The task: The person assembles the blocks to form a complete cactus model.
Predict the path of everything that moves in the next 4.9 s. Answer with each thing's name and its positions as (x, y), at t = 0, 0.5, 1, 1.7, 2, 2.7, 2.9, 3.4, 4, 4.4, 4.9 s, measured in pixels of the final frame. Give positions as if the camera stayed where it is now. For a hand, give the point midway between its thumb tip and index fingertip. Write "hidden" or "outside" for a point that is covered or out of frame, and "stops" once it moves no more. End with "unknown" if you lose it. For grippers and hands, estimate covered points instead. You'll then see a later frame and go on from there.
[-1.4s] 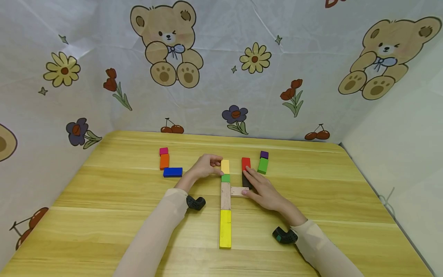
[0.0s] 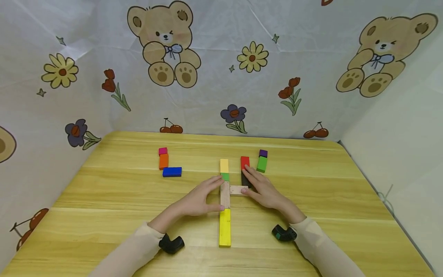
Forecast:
green rectangular block: (262, 164) (262, 164) (262, 164) (262, 163) (261, 163) (261, 163) (261, 164) (256, 153) (229, 143) (225, 148) (224, 151)
left hand: (227, 193) (228, 206) (228, 205) unknown
right hand: (245, 181) (245, 180) (248, 174) (267, 162) (268, 164) (268, 164) (267, 164) (261, 152) (233, 143) (229, 148) (229, 151)

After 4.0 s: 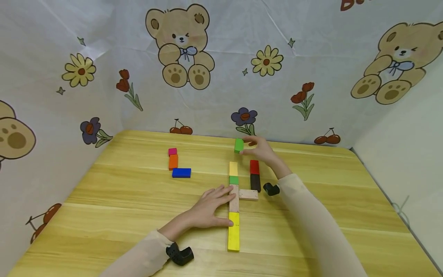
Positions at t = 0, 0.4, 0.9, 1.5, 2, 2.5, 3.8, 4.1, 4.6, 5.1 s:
green rectangular block: (239, 145) (235, 151) (234, 154) stops
right hand: (244, 146) (239, 151) (239, 154) (238, 156) (238, 155) (241, 152) (280, 153) (278, 156) (279, 158) (277, 150)

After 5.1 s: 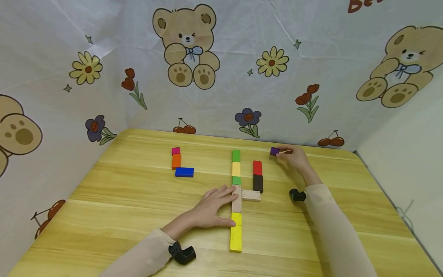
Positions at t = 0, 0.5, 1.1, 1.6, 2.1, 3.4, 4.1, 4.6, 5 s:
small purple block: (275, 152) (255, 137) (239, 139) (237, 145) stops
right hand: (280, 151) (260, 137) (244, 138) (242, 144) (242, 146) (248, 142) (263, 164) (260, 180) (258, 184)

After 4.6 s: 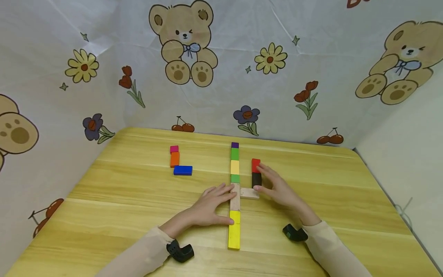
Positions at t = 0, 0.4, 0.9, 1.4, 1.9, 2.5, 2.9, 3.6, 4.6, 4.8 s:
blue block: (183, 170) (183, 170) (183, 170) (183, 170) (183, 171) (183, 170) (183, 170) (194, 164) (221, 166) (221, 166)

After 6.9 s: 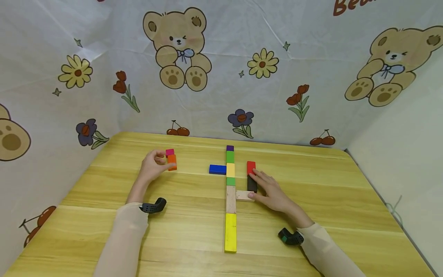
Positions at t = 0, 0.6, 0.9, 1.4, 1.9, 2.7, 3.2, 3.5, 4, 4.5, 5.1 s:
orange block: (172, 162) (172, 162) (173, 162) (174, 163) (179, 157) (207, 154) (209, 157) stops
left hand: (172, 159) (174, 163) (172, 162) (172, 162) (178, 157) (207, 154) (210, 157) stops

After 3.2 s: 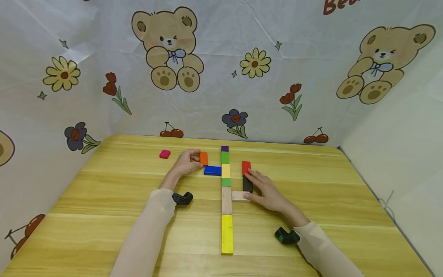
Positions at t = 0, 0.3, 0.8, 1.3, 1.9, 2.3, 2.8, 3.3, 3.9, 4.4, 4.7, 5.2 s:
small pink block: (165, 154) (165, 154) (165, 154) (165, 154) (165, 154) (165, 154) (165, 154) (166, 154) (166, 155) (167, 154) (178, 146) (203, 145)
left hand: (204, 158) (205, 159) (205, 159) (205, 160) (205, 160) (193, 150) (166, 151) (167, 154) (166, 155) (167, 153) (178, 146) (203, 144)

